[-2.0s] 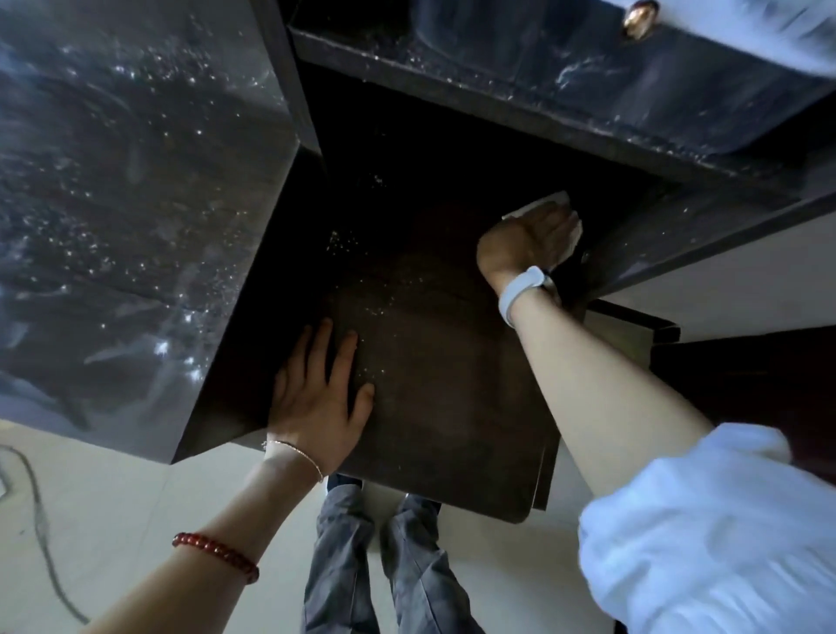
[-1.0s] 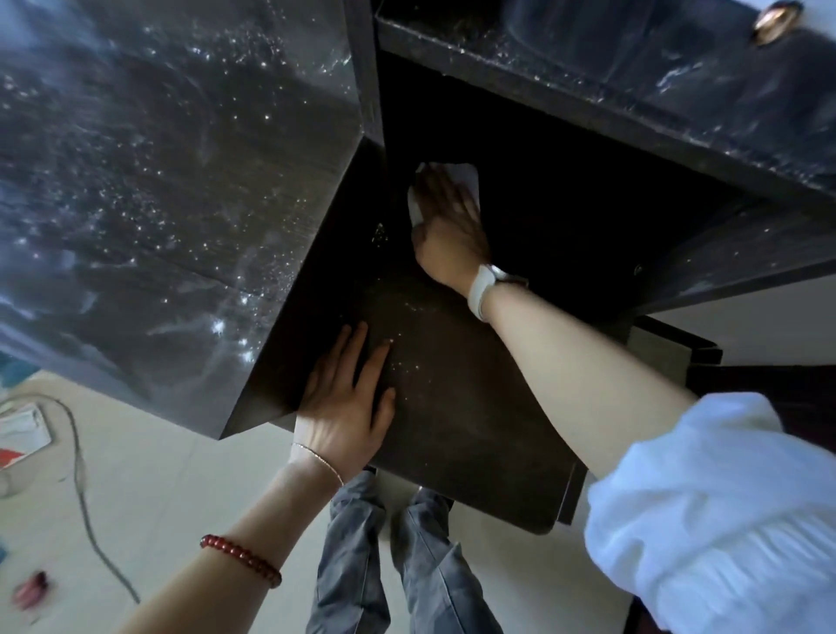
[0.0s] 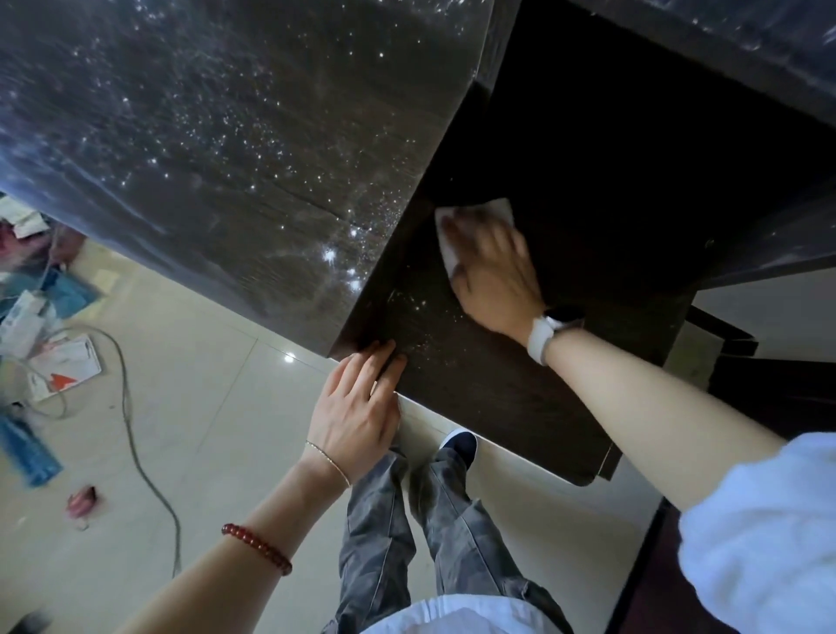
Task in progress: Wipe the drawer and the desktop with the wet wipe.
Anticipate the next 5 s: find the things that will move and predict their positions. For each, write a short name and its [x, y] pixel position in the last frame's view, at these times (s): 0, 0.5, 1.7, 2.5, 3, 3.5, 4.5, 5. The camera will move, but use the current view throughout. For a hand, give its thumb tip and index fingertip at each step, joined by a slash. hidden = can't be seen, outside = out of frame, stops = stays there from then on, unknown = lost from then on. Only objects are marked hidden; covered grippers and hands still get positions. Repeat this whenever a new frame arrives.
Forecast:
white wet wipe: [470, 226] [434, 271] [572, 350] [655, 314] [653, 329] [386, 366] [171, 333] [315, 219]
left hand: [390, 389]/[393, 357] [375, 399]/[378, 365] [356, 412]/[359, 361] [498, 389]/[496, 331] [504, 405]/[487, 346] [243, 461]/[236, 397] [106, 321]/[92, 210] [42, 296]/[93, 243]
right hand: [456, 269]/[447, 219] [425, 324]/[406, 273] [524, 358]/[560, 318] [636, 329]/[681, 303] [624, 344]/[660, 315] [371, 402]/[367, 351] [156, 308]/[226, 258] [233, 228]/[303, 194]

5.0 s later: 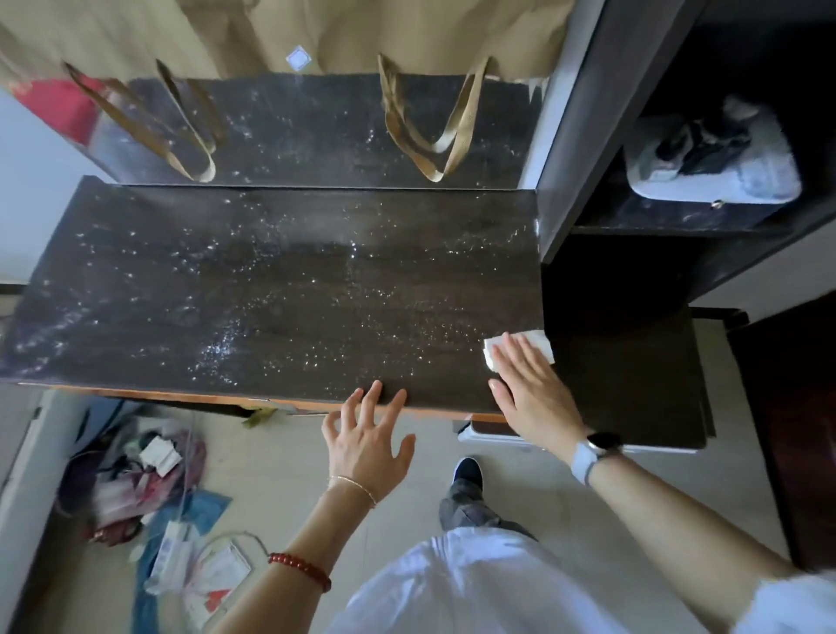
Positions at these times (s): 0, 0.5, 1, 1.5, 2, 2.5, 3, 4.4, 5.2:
white wet wipe: [519, 349] [523, 305] [461, 304] [518, 237] [518, 195] [520, 205] [519, 190] [404, 307] [335, 354]
left hand: [411, 439]/[398, 410] [417, 328]/[403, 292] [404, 262]/[401, 228] [401, 263]/[401, 233] [402, 265]/[399, 237] [402, 267]/[399, 238] [403, 267]/[399, 237] [395, 256]/[402, 230] [387, 259]/[394, 232]
right hand: [494, 367]/[495, 342] [490, 320]/[503, 294] [437, 336]/[451, 312] [487, 251]/[518, 241] [494, 202]/[525, 196] [495, 212]/[523, 209] [492, 212]/[524, 196] [407, 343]/[403, 307] [323, 391]/[332, 354]

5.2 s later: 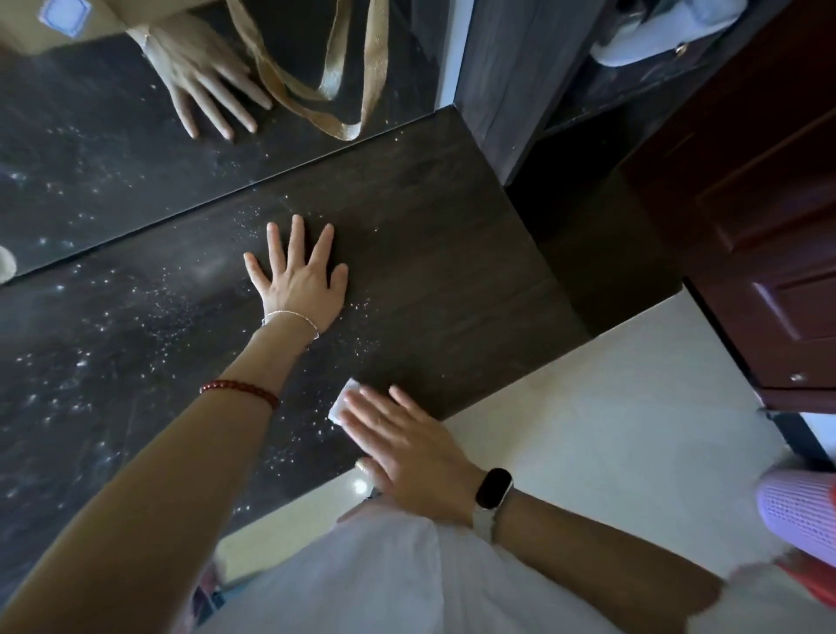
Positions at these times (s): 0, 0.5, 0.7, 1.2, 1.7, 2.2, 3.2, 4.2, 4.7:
white wet wipe: [347, 403] [334, 448] [527, 336] [515, 321] [383, 274] [270, 290] [329, 182] [390, 139] [175, 212]
left hand: [341, 261]/[328, 224] [292, 393]/[267, 354] [295, 392]/[270, 354] [291, 393]/[271, 354] [237, 370]/[216, 329] [226, 365]/[209, 327] [218, 319]/[193, 294] [219, 317]/[199, 293] [43, 383]/[2, 352]
right hand: [363, 451]/[344, 404] [354, 492]/[331, 447] [510, 365]/[519, 328] [478, 347]/[508, 317] [359, 309]/[383, 272] [278, 333]/[271, 296] [339, 214]/[322, 181] [371, 178]/[384, 140] [148, 260]/[185, 223]

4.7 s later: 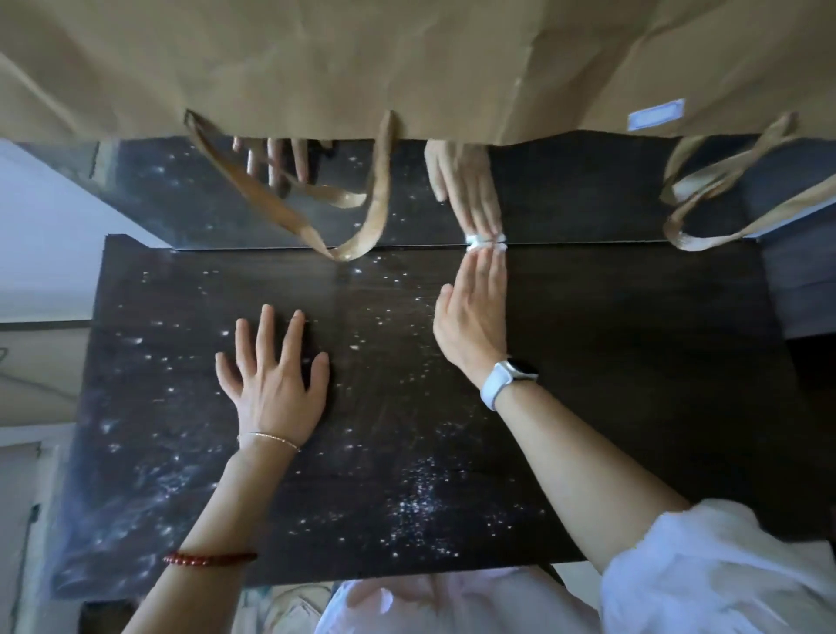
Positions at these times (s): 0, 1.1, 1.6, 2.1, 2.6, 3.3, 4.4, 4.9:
white wet wipe: [486, 250] [315, 308] [402, 336] [426, 376] [431, 423] [434, 510] [444, 419] [354, 343]
left hand: [320, 354]/[297, 312] [243, 367]/[228, 331] [244, 369]/[228, 332] [244, 370]/[227, 332] [247, 372]/[227, 332] [245, 378]/[229, 336] [176, 413]/[166, 368] [113, 449]/[75, 407]
right hand: [451, 284]/[477, 257] [298, 354]/[309, 303] [388, 380]/[399, 334] [418, 427]/[420, 368] [416, 474]/[427, 418] [440, 560]/[436, 499] [426, 460]/[433, 410] [365, 384]/[351, 341]

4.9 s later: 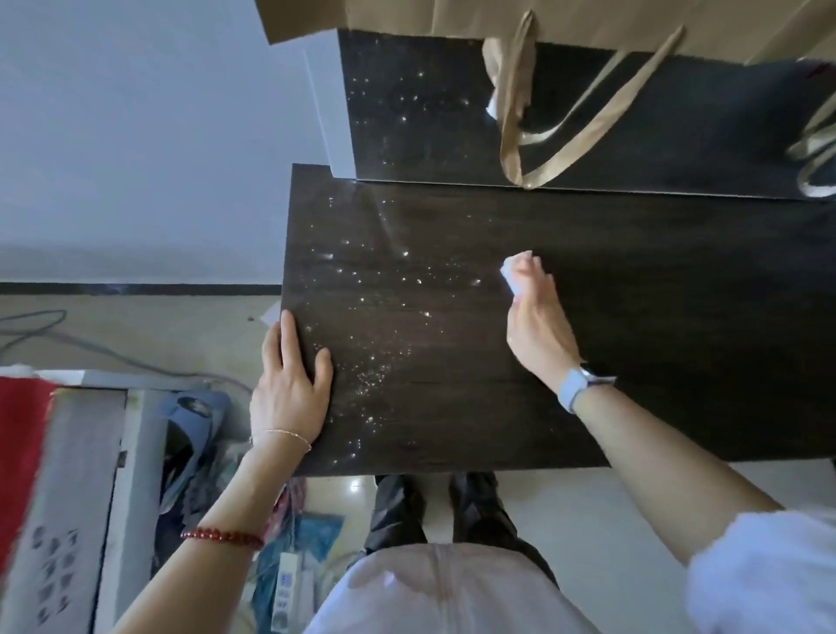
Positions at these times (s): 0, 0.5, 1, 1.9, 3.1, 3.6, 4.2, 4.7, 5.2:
white wet wipe: [517, 269] [508, 216] [447, 195] [383, 206] [296, 163] [298, 220] [330, 269] [308, 404] [361, 436]
left hand: [321, 346]/[284, 308] [324, 348]/[283, 310] [324, 347]/[283, 309] [323, 346]/[274, 310] [319, 343]/[269, 306] [298, 345]/[274, 306] [278, 354]/[281, 328] [240, 367]/[253, 351] [278, 418]/[257, 380]
right hand: [529, 304]/[511, 269] [493, 242]/[502, 211] [432, 226]/[439, 195] [381, 246]/[381, 205] [273, 189]/[302, 160] [315, 243]/[293, 220] [356, 298]/[331, 274] [341, 427]/[305, 400] [396, 468]/[358, 434]

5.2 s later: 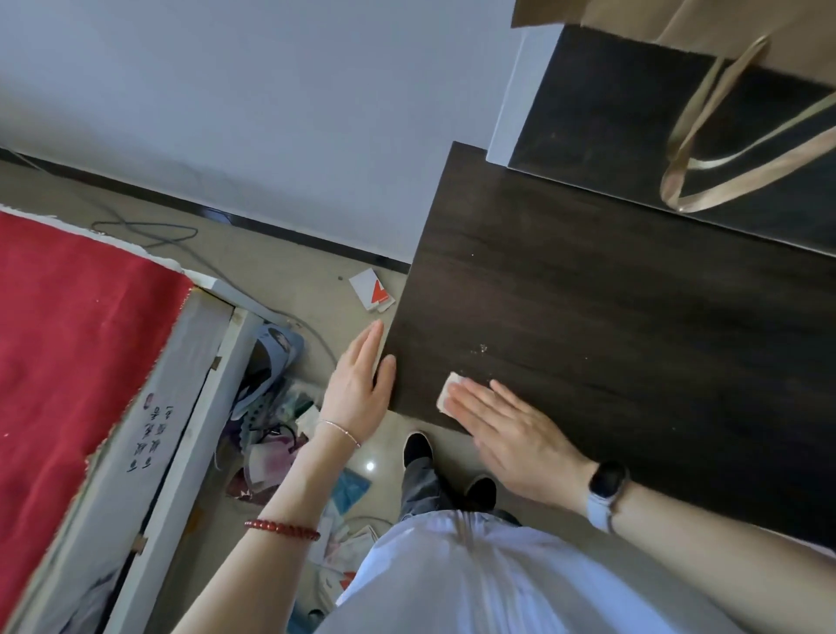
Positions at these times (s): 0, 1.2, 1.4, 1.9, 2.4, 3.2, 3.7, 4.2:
white wet wipe: [453, 393] [493, 409] [486, 403] [507, 451] [565, 444] [588, 454] [613, 478] [752, 507]
left hand: [391, 353]/[379, 317] [418, 372]/[405, 343] [436, 385]/[436, 365] [510, 415]/[522, 413] [522, 394]/[548, 407] [571, 423]/[572, 421] [602, 498]/[618, 440] [648, 480]/[635, 432]
right hand: [478, 432]/[451, 391] [514, 419]/[521, 399] [506, 422]/[501, 429] [514, 443]/[514, 459] [604, 409]/[607, 383] [593, 453]/[610, 393] [647, 458]/[634, 447] [786, 509]/[780, 500]

